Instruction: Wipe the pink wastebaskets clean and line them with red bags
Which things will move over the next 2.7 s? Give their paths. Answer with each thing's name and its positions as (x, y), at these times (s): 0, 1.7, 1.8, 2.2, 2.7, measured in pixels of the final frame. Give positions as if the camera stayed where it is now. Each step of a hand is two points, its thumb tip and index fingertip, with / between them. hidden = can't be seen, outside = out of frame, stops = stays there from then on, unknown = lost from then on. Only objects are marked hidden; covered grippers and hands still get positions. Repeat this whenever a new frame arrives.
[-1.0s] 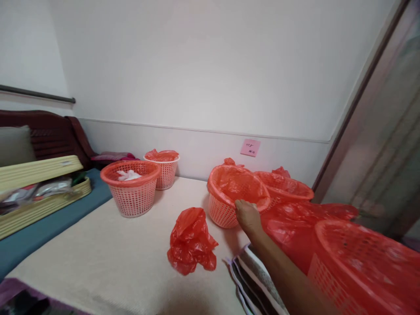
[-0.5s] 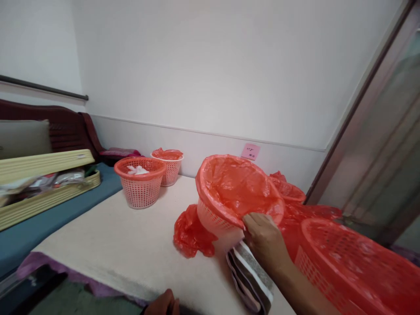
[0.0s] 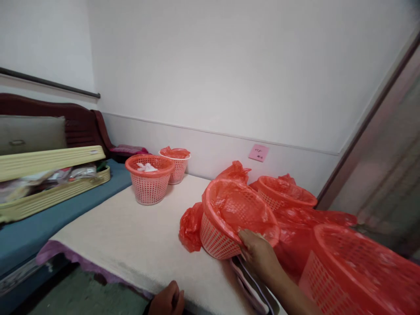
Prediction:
pale pink mesh wastebasket: (235, 224) (229, 273) (230, 275) (242, 278) (234, 276)
red plastic liner bag: (241, 210) (230, 261) (231, 264) (244, 270) (235, 269)
left hand: (180, 291)/(176, 302) (185, 263)/(178, 264) (186, 263)/(180, 259) (220, 285)/(210, 253) (207, 279)/(190, 239)

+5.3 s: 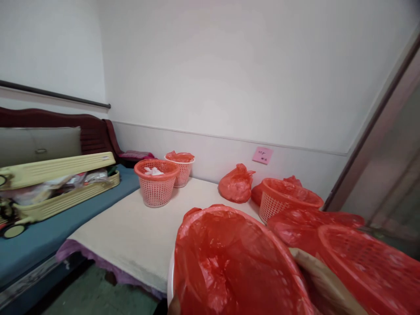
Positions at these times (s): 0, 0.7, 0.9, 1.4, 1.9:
pale pink mesh wastebasket: (233, 271) (246, 265) stops
red plastic liner bag: (233, 265) (239, 269) (225, 260) (220, 255) (234, 245)
right hand: (286, 251)/(282, 258) (284, 274)/(282, 284) (243, 297)/(246, 314) (227, 283)/(222, 262) (266, 274)/(266, 282)

